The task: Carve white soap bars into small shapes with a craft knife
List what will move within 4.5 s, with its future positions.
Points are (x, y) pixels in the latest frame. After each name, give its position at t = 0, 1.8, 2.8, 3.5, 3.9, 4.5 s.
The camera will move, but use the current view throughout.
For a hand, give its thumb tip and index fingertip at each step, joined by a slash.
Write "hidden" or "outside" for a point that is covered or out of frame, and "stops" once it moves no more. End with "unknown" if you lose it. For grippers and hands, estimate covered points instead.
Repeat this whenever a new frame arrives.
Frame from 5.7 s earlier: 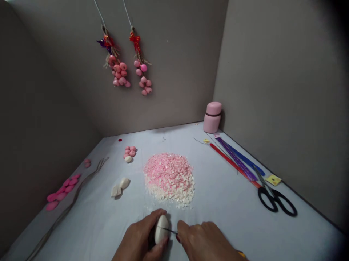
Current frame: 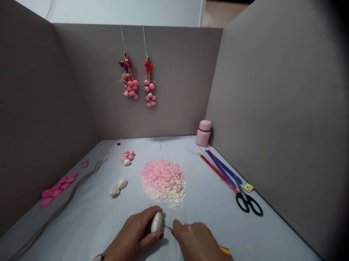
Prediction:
left hand: (161, 235)/(163, 213) (163, 236)/(164, 213) (161, 232)/(163, 220) (162, 230)/(164, 217) (162, 230)/(164, 214) (161, 225)/(160, 208)
right hand: (184, 240)/(176, 235) (171, 226)/(172, 230) unknown

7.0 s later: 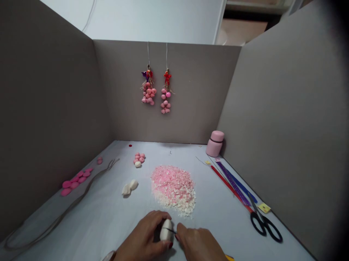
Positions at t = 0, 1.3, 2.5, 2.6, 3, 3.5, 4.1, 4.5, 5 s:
white oval soap bar: (166, 231) (167, 230) (164, 230) (164, 233) (164, 239) (164, 239) (158, 217) (179, 239) (190, 219)
yellow-handled craft knife: (176, 233) (179, 240) (186, 222) (188, 221) (183, 228) (185, 223) (188, 220) (191, 224) (205, 231)
left hand: (168, 245)/(174, 224) (169, 244)/(174, 222) (163, 239)/(169, 222) (165, 241)/(170, 227) (172, 226)/(172, 212) (160, 207)/(159, 216) (161, 222)/(163, 210) (177, 241)/(173, 232) (169, 230)/(171, 240)
right hand: (182, 233)/(181, 239) (190, 247)/(183, 246) (190, 228)/(186, 231) (192, 227)/(186, 227) (184, 230)/(183, 240) (185, 226)/(185, 238) (187, 221)/(187, 233) (183, 222)/(181, 226) (192, 205)/(193, 217)

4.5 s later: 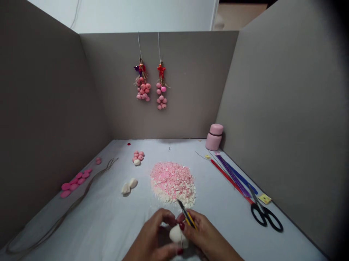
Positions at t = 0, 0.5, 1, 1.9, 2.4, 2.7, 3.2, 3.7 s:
white oval soap bar: (178, 235) (188, 215) (189, 215) (179, 226) (167, 214) (166, 220) (163, 226) (164, 229)
yellow-handled craft knife: (190, 220) (204, 226) (204, 227) (197, 222) (199, 219) (199, 221) (186, 214) (183, 219)
left hand: (175, 238)/(172, 228) (168, 227)/(171, 236) (160, 216)/(165, 206) (177, 236)/(178, 212) (167, 224)/(170, 214) (166, 226)/(168, 220) (165, 229)/(156, 232) (168, 245)/(174, 218)
right hand: (181, 218)/(180, 221) (190, 201)/(192, 212) (189, 201)/(192, 212) (182, 222)/(184, 216) (182, 208)/(185, 213) (183, 207)/(185, 214) (184, 214)/(179, 219) (184, 219)/(179, 225)

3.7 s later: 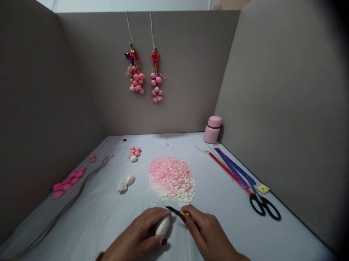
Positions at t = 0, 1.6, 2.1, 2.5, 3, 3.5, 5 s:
white oval soap bar: (163, 227) (163, 233) (163, 234) (163, 235) (162, 235) (161, 233) (166, 229)
yellow-handled craft knife: (183, 215) (183, 232) (184, 234) (185, 236) (185, 238) (182, 237) (192, 208)
left hand: (167, 242)/(173, 215) (170, 248)/(170, 222) (171, 246)/(170, 220) (169, 248)/(170, 220) (168, 247)/(170, 220) (167, 246)/(169, 220) (169, 248)/(173, 217)
right hand: (184, 215)/(178, 221) (189, 228)/(183, 234) unknown

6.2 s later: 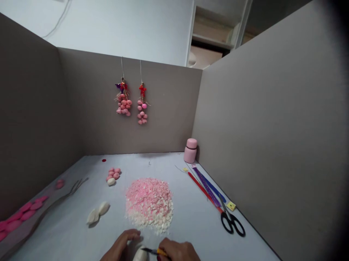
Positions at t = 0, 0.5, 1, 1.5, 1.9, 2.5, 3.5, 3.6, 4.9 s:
yellow-handled craft knife: hidden (166, 240) (168, 232) (168, 234) (195, 213) (160, 251) (159, 258) (159, 259) outside

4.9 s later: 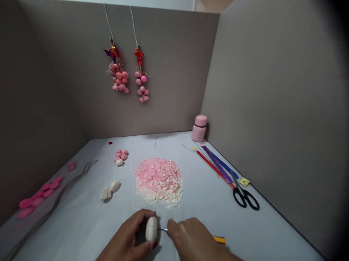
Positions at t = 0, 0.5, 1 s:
right hand: (185, 241)/(174, 235) (185, 246)/(173, 241) (175, 235)/(174, 237)

